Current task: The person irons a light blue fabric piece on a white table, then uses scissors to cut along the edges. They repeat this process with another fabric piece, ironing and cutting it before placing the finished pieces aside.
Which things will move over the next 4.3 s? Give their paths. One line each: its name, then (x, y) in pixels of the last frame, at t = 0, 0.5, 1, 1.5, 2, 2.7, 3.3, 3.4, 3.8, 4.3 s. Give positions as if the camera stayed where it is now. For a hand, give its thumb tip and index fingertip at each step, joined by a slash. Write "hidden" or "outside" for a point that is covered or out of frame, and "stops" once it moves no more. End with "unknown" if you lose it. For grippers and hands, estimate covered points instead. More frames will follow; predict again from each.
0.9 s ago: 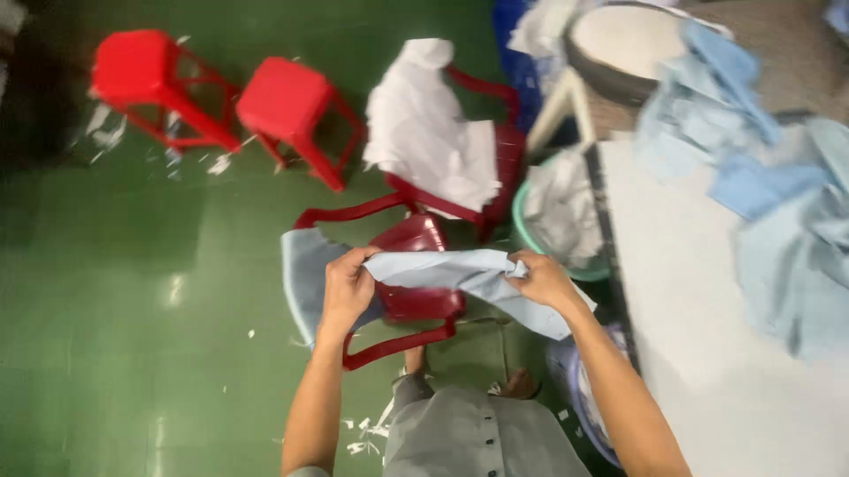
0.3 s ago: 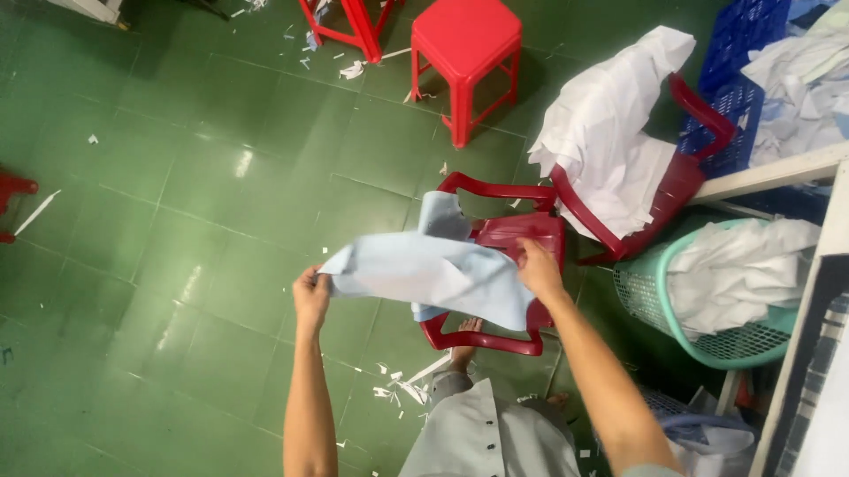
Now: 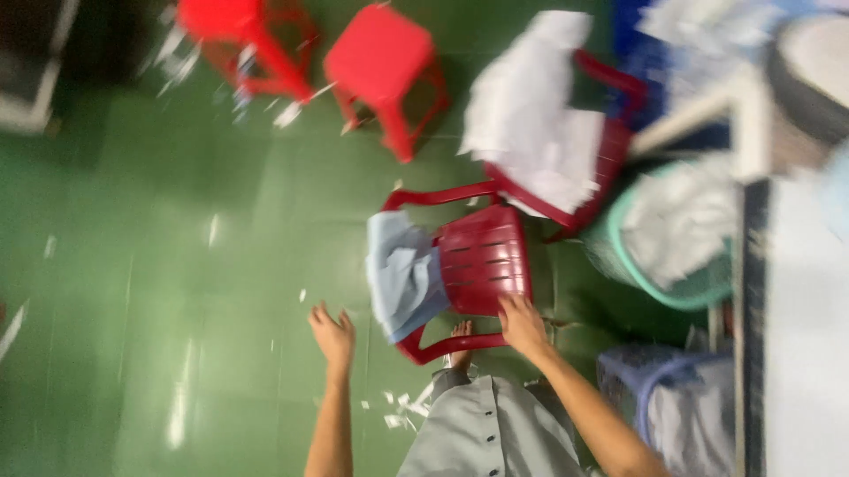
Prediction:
left hand: (343, 310)/(324, 299) (717, 411)/(741, 394) outside outside outside (846, 286)/outside outside outside outside outside
right hand: (501, 315)/(501, 297) outside outside outside outside outside outside outside outside outside

